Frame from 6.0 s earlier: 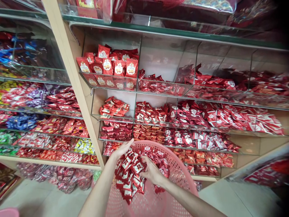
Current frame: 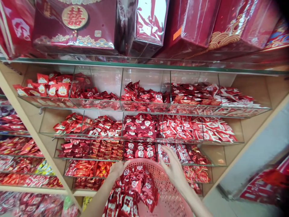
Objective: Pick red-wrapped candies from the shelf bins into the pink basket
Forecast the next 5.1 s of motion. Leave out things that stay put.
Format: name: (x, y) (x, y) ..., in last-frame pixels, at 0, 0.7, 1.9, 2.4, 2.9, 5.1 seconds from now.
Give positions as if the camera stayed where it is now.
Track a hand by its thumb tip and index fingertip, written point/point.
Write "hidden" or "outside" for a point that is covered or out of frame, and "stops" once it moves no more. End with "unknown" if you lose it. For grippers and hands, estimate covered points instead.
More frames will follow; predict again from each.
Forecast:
pink perforated plastic basket: (148, 195) (147, 192) hidden (145, 210) (146, 205) (145, 212)
dark red candy packet with white heart: hidden (146, 125) (143, 185) (147, 210) (147, 212) hidden
right hand: (162, 157)/(161, 147) (147, 133)/(144, 127) (147, 182)/(152, 189) (152, 207)/(156, 212) (151, 193)/(157, 197) outside/(145, 209)

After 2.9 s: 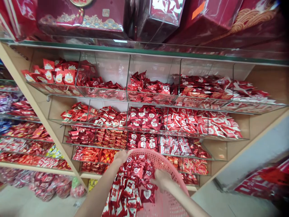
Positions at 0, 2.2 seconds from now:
pink perforated plastic basket: (147, 189) (145, 194)
right hand: (152, 179)/(157, 183) (151, 202)/(146, 192)

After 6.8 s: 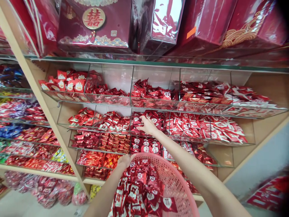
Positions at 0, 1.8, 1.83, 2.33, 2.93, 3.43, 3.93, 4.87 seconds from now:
pink perforated plastic basket: (153, 192) (151, 196) (151, 196) (152, 191) (153, 190) (151, 199) stops
dark red candy packet with white heart: (142, 120) (154, 180) (154, 180) hidden hidden hidden hidden hidden
dark red candy packet with white heart: hidden hidden hidden (154, 123) (155, 124) (155, 164) (157, 173) hidden
right hand: (138, 128)/(139, 119) (164, 193)/(160, 182) (161, 185)/(159, 177) (152, 130)/(151, 125) (157, 121)/(155, 123) (160, 156)/(161, 160) (166, 177)/(165, 180) (159, 206)/(156, 206)

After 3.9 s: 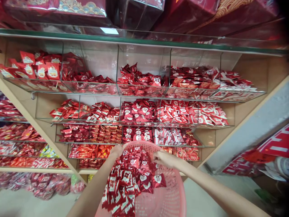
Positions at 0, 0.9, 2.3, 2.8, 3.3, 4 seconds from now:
pink perforated plastic basket: (142, 183) (143, 182) (145, 177) (143, 180) (142, 184) (142, 182)
dark red candy packet with white heart: hidden hidden (142, 114) (142, 114) (142, 159) (139, 172)
right hand: (157, 161)/(155, 164) (150, 186)/(148, 186) (141, 117)/(144, 120) (145, 113)/(145, 116) (143, 151)/(142, 154) (146, 183)/(141, 178)

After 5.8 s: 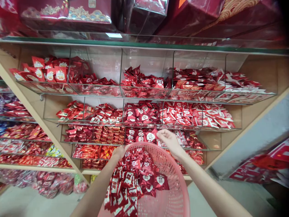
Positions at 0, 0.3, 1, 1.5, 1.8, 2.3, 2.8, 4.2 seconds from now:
dark red candy packet with white heart: (151, 137) (149, 161) (148, 182) (147, 196) stops
dark red candy packet with white heart: hidden hidden hidden (145, 118) (145, 119) (146, 118) (147, 157) (146, 186)
right hand: (157, 133)/(158, 135) (150, 155)/(153, 157) unknown

